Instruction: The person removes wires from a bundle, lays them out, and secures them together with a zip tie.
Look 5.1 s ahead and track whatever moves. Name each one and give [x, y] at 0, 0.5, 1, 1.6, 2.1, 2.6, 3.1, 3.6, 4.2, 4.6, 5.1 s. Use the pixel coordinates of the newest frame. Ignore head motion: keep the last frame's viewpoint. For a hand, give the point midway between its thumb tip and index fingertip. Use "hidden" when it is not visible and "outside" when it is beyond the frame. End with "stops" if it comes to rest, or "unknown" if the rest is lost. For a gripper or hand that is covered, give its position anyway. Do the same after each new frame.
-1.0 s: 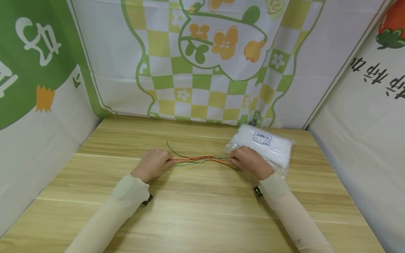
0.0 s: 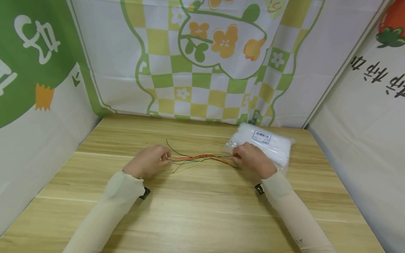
left hand: [167, 160] [181, 160] [181, 162] [173, 164] [180, 162] [189, 162] stops
right hand: [227, 160] [233, 159] [242, 154] [246, 152] [241, 145] [236, 141] [234, 142] [232, 142] [232, 141] [222, 140] [211, 145]

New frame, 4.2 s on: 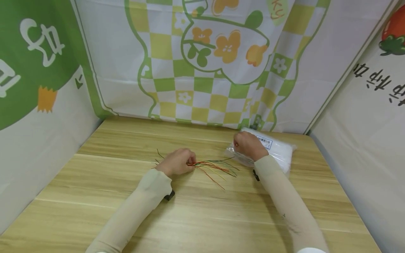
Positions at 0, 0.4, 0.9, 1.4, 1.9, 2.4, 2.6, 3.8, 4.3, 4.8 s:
white zip tie: hidden hidden [218, 149] [212, 151] [214, 159] [212, 175] [210, 179] [204, 169] stops
right hand: [234, 146] [223, 145] [211, 149] [208, 152] [209, 158] [207, 175] [206, 180] [202, 168] stops

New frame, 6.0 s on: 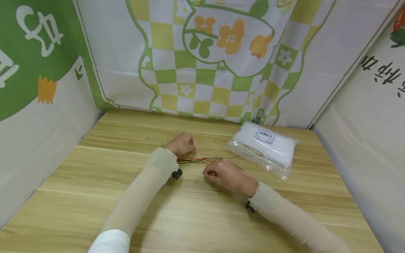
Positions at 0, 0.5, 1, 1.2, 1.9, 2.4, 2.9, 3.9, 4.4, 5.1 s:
left hand: [189, 146] [195, 144] [196, 145] [197, 145] [197, 147] [198, 146] [198, 146] [201, 143] [200, 147] [201, 147]
right hand: [199, 174] [198, 172] [196, 158] [195, 153] [197, 142] [195, 142] [196, 143] [199, 142] [203, 142] [199, 142]

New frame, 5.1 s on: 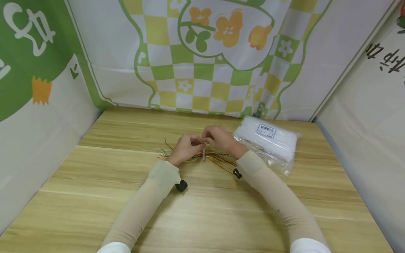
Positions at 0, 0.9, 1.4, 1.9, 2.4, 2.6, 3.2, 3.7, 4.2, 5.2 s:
bundle of colored wires: [202, 155] [203, 156] [204, 156] [203, 151] [202, 148] [203, 147] [205, 151] [201, 158] [203, 158] [200, 163]
white zip tie: [204, 150] [204, 146] [206, 140] [206, 134] [198, 133] [199, 134] [204, 145] [202, 150] [206, 153] [201, 155]
left hand: [201, 144] [200, 152] [200, 157] [200, 155] [194, 153] [193, 152] [194, 155] [183, 160] [179, 161] [168, 164]
right hand: [199, 139] [201, 138] [202, 127] [202, 132] [204, 149] [204, 148] [212, 154] [205, 159] [210, 161] [220, 167]

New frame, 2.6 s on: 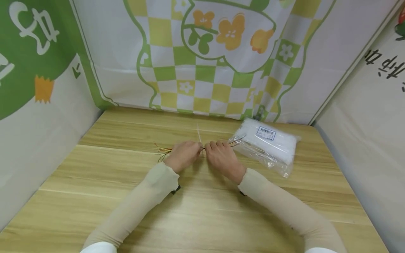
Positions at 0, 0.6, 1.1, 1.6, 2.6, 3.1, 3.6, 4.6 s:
bundle of colored wires: [203, 148] [205, 152] [202, 159] [203, 159] [201, 164] [201, 163] [199, 162] [198, 161]
white zip tie: [199, 135] [204, 147] [202, 151] [207, 154] [202, 156] [204, 154] [199, 146] [199, 143]
left hand: [193, 153] [194, 156] [183, 161] [179, 162] [168, 165] [169, 164] [168, 161] [155, 154]
right hand: [205, 150] [213, 155] [206, 161] [211, 162] [220, 168] [219, 167] [214, 160] [231, 150]

